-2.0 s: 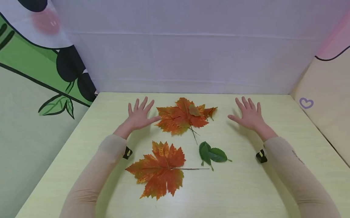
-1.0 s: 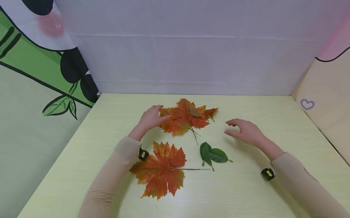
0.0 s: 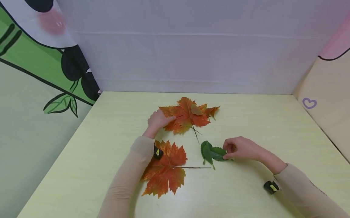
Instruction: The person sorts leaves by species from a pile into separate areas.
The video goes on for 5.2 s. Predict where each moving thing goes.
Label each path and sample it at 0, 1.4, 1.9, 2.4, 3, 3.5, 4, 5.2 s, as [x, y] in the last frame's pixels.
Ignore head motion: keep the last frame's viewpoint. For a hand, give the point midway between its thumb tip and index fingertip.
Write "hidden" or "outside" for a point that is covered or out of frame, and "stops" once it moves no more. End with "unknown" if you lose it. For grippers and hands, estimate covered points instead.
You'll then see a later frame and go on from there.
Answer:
small green leaf: [219, 154] [232, 130] [242, 118] [253, 108] [258, 101] [266, 102] stops
right hand: [219, 155] [233, 130] [242, 116] [252, 108] [256, 105] [264, 105] [264, 105] [221, 128]

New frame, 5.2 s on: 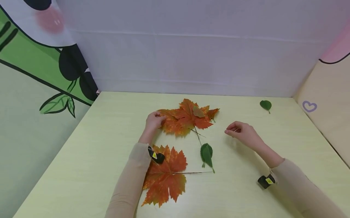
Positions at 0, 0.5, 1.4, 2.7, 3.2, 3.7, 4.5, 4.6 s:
folded green leaf: [207, 154] [207, 154] [207, 154] [214, 145] [221, 140] [225, 133] [236, 116] [238, 114]
right hand: [221, 130] [209, 154] [206, 163] [214, 150] [221, 144] [226, 138] [235, 123] [236, 121]

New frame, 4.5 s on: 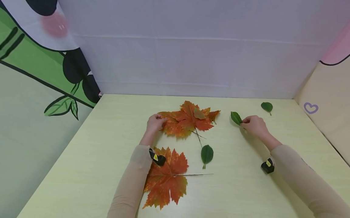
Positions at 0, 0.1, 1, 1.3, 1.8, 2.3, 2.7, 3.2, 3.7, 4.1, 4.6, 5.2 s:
folded green leaf: [236, 118] [238, 116] [252, 107] [255, 106] stops
small green leaf: [207, 154] [207, 154] [207, 154] [207, 154] [207, 154] [207, 154] [207, 154] [207, 154] [207, 154] [208, 152] [212, 151] [220, 144]
right hand: [235, 124] [237, 122] [251, 114] [254, 112] [255, 111] [248, 112] [234, 122] [218, 137] [206, 151] [203, 154] [206, 151] [212, 144]

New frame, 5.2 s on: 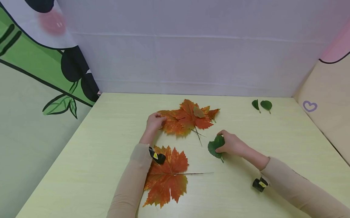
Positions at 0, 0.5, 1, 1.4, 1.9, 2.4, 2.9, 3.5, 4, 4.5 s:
small green leaf: [219, 142] [223, 136] [227, 130] [235, 124] [239, 118] [241, 110] [246, 105] stops
right hand: [212, 142] [216, 136] [222, 133] [228, 124] [234, 118] [238, 112] [243, 108] [245, 107] [239, 112] [225, 129]

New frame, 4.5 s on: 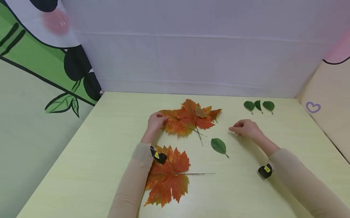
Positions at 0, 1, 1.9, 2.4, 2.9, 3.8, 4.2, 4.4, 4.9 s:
small green leaf: [219, 146] [218, 145] [222, 136] [229, 123] [233, 113] [239, 105] stops
right hand: [226, 129] [216, 148] [222, 141] [228, 128] [232, 116] [236, 110] [237, 110] [235, 111] [220, 111]

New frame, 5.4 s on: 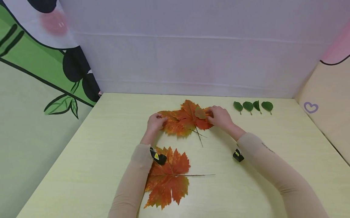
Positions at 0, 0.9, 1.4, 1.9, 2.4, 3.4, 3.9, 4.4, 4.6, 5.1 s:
small orange leaf: [200, 113] [200, 112] [205, 113] [213, 113] [237, 110] [273, 118] [275, 120] stops
right hand: [202, 115] [199, 115] [204, 114] [214, 113] [237, 114] [270, 119] [274, 120] [258, 110] [243, 108] [218, 109]

